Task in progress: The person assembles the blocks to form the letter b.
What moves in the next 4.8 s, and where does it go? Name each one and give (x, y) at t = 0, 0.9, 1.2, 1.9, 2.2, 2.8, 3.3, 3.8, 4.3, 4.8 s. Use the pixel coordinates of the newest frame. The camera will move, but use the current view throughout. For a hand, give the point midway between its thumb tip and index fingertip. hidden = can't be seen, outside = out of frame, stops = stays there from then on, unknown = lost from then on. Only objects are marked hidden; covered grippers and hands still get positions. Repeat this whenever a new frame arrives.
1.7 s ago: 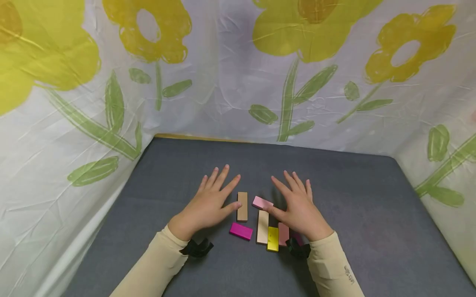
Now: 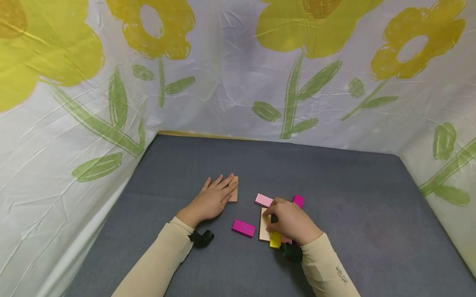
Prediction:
tan wooden block: (233, 189) (227, 180) stops
pale wooden block: (265, 224) (264, 224) (261, 223) (250, 216) (243, 215) (234, 212) (231, 211) (226, 207) stops
magenta block: (243, 228) (243, 228) (243, 228) (236, 226) (229, 226) (220, 224) (216, 222) (211, 221) stops
left hand: (231, 188) (225, 178) unknown
right hand: (261, 223) (257, 221) (254, 218) (244, 212) (237, 212) (228, 210) (225, 208) (220, 204) stops

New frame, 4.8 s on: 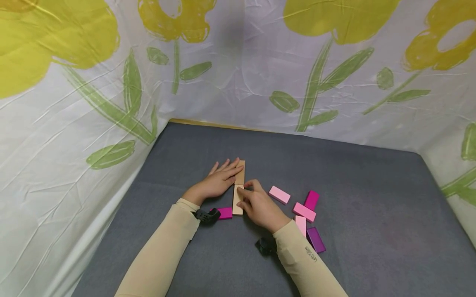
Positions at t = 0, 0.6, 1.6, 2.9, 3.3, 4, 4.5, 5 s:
magenta block: (224, 213) (223, 213) (221, 230) (232, 238) (232, 235) (233, 230) (235, 227) (235, 226)
right hand: (232, 195) (222, 210) (221, 236) (225, 244) (225, 242) (227, 237) (229, 234) (230, 233)

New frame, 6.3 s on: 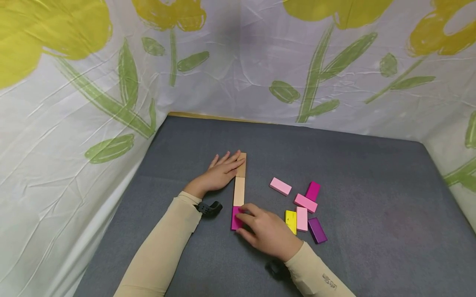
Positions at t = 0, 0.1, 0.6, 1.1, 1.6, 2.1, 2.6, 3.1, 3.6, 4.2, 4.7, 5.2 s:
yellow block: (291, 221) (291, 221) (291, 221) (291, 221) (291, 221) (292, 222) (291, 223) (279, 229) (269, 233) (257, 240) (250, 245) (241, 247)
right hand: (231, 223) (232, 223) (245, 219) (259, 218) (272, 217) (284, 217) (283, 219) (271, 225) (261, 234) (252, 247) (245, 251) (236, 255)

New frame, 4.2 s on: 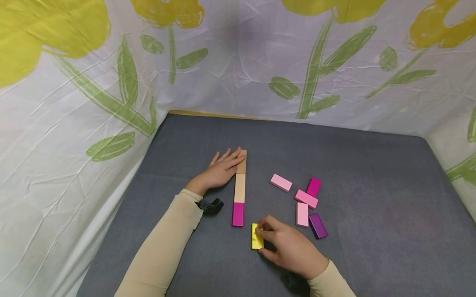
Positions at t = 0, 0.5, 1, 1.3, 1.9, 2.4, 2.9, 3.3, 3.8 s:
yellow block: (257, 236) (250, 240) (241, 243) (239, 242) (238, 239) (236, 239) (235, 236) stops
right hand: (252, 243) (246, 247) (237, 250) (235, 248) (234, 247) (232, 246) (230, 243) (231, 237) (251, 206)

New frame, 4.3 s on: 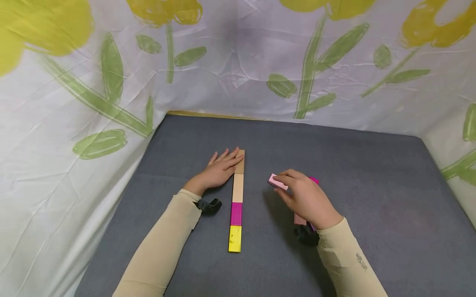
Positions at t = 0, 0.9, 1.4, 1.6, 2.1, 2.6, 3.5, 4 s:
light pink block: (278, 181) (277, 180) (273, 179) (270, 181) (260, 186) (257, 185) stops
right hand: (270, 185) (272, 180) (269, 180) (265, 182) (255, 188) (252, 186) (251, 186) (248, 189)

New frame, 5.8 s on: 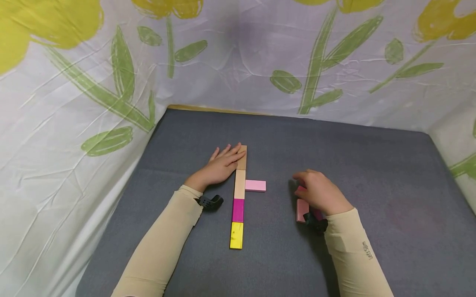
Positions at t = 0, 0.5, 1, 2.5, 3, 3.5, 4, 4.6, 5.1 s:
pink block: (301, 191) (301, 193) (296, 189) (275, 189) (275, 188) (275, 189) (275, 188) (277, 191) (277, 191)
right hand: (291, 186) (297, 193) (286, 187) (265, 189) (265, 189) (264, 189) (265, 187) (281, 193) (292, 202)

